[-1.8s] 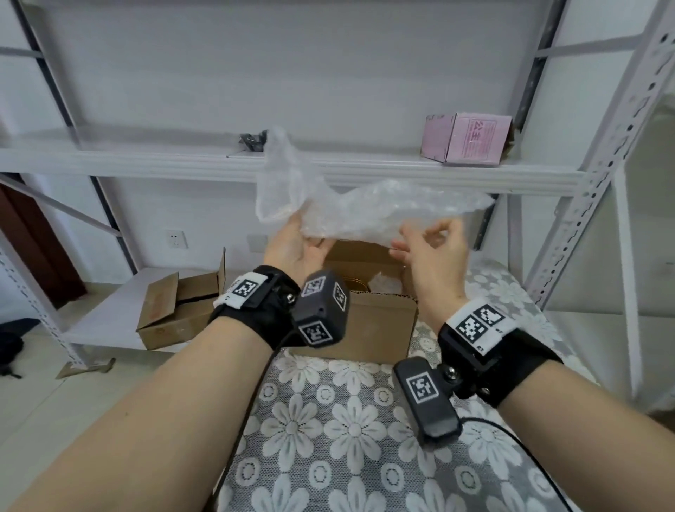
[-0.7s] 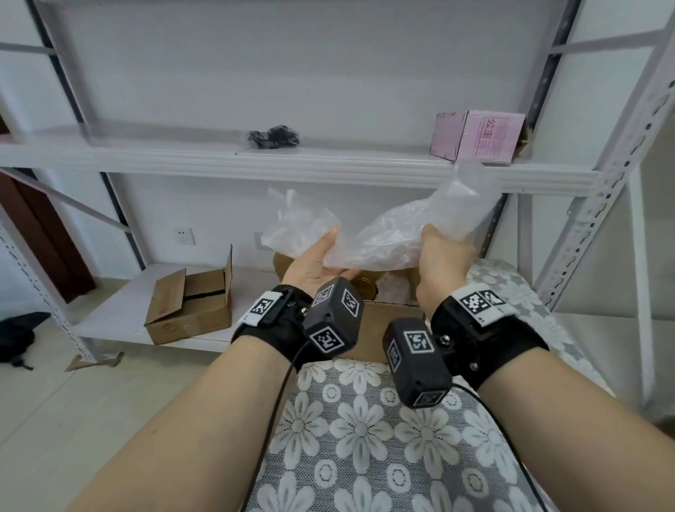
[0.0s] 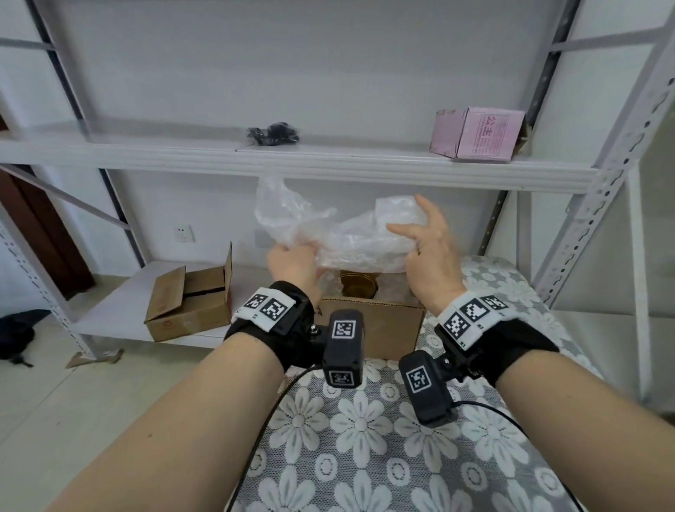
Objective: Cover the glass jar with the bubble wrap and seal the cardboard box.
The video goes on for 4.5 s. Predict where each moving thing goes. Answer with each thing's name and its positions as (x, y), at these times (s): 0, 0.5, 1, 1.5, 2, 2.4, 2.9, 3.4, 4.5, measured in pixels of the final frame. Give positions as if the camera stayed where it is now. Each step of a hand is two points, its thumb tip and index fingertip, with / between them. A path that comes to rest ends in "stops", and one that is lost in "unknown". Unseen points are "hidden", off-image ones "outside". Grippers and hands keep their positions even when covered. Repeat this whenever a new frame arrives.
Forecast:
clear bubble wrap sheet: (343, 234) (355, 244) (353, 241) (347, 244) (378, 217) (362, 257) (362, 273) (350, 276) (351, 276)
left hand: (316, 250)/(299, 244) (317, 263)/(323, 204) (353, 215)/(376, 235) (342, 243)/(356, 252) (337, 206)/(313, 187) (349, 284)/(354, 233) (356, 302)/(370, 259) (341, 282)/(342, 253) (348, 284)/(339, 272)
right hand: (425, 250)/(394, 221) (365, 255)/(380, 268) (364, 255)/(372, 240) (361, 238)/(375, 213) (382, 225)/(396, 224) (357, 270)/(359, 264) (352, 267)/(373, 243) (345, 272)/(354, 260) (378, 288)/(358, 276)

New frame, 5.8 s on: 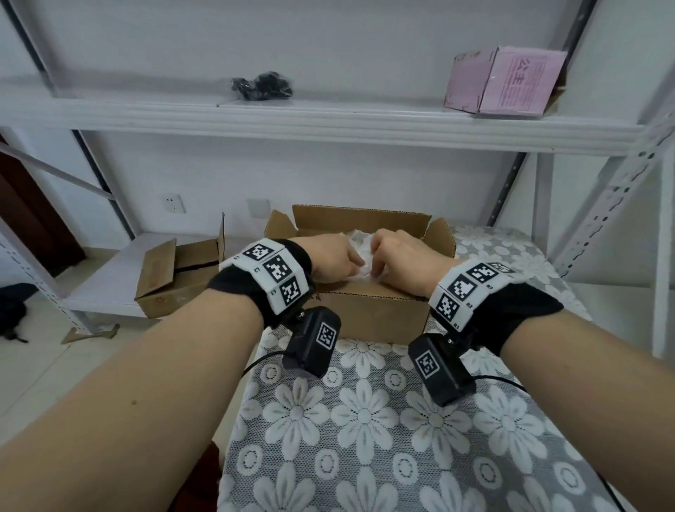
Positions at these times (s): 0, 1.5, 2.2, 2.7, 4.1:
clear bubble wrap sheet: (362, 253) (353, 258) (316, 265) (309, 261) (366, 261)
plain brown cardboard box: (362, 287) (362, 287) (348, 294) (341, 288) (361, 290)
left hand: (359, 267)/(364, 262) (362, 271)/(349, 274) (283, 232)/(263, 184) (306, 272)/(287, 220) (382, 273)/(362, 247)
right hand: (373, 273)/(373, 275) (362, 274)/(360, 267) (353, 267)/(343, 269) (338, 254)/(335, 213) (397, 221)/(386, 211)

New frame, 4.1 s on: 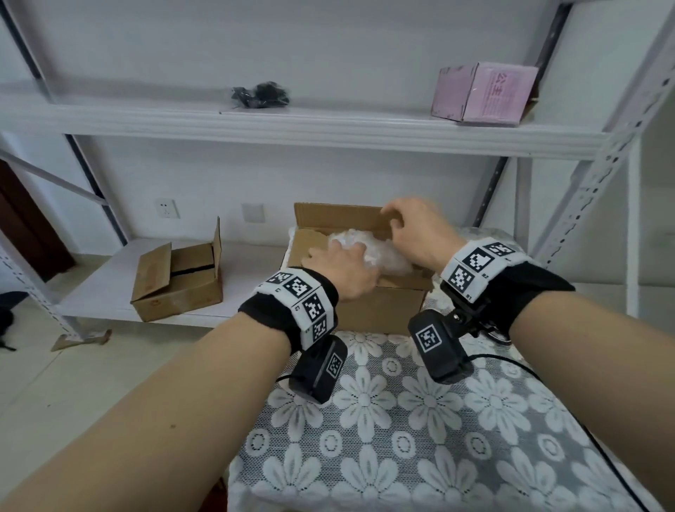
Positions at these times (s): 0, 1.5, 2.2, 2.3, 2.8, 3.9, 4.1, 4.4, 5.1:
clear bubble wrap sheet: (366, 250) (377, 248) (381, 251) (381, 250) (370, 239) (370, 239) (370, 239) (367, 239) (361, 239)
left hand: (379, 265)/(358, 243) (382, 263)/(385, 249) (388, 269)/(363, 255) (384, 266)/(363, 258) (377, 285)/(358, 281) (346, 273)/(343, 248) (361, 280)/(359, 248) (375, 297)/(380, 247) (368, 277)/(382, 248)
right hand: (391, 218)/(381, 209) (407, 231)/(384, 215) (392, 267)/(388, 257) (389, 269)/(385, 261) (388, 268)/(384, 270) (389, 237)/(390, 245) (391, 238)/(396, 238) (406, 237)/(415, 228) (387, 213)/(388, 193)

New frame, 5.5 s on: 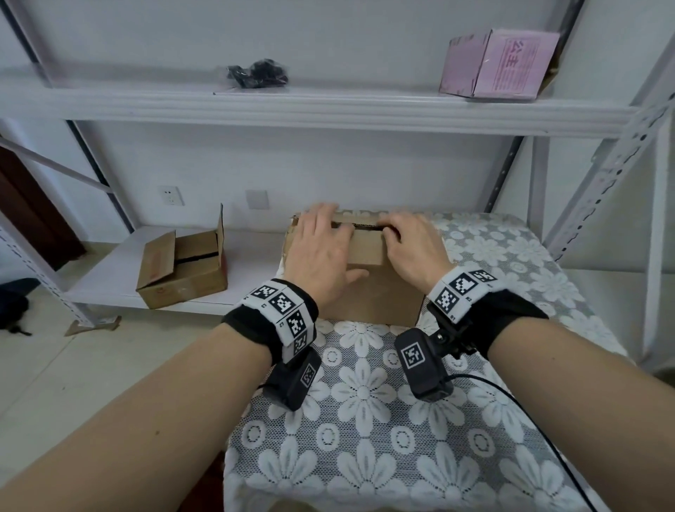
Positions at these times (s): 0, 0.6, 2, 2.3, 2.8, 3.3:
plain brown cardboard box: (359, 268) (359, 266) (381, 264) stops
left hand: (369, 270)/(347, 227) (372, 272)/(342, 224) (401, 279)/(385, 214) (400, 273)/(386, 217) (400, 272)/(384, 217) (411, 248)/(383, 180)
right hand: (387, 225)/(377, 219) (391, 230)/(403, 210) (420, 223)/(416, 212) (416, 223)/(414, 213) (415, 226)/(414, 211) (445, 191)/(453, 191)

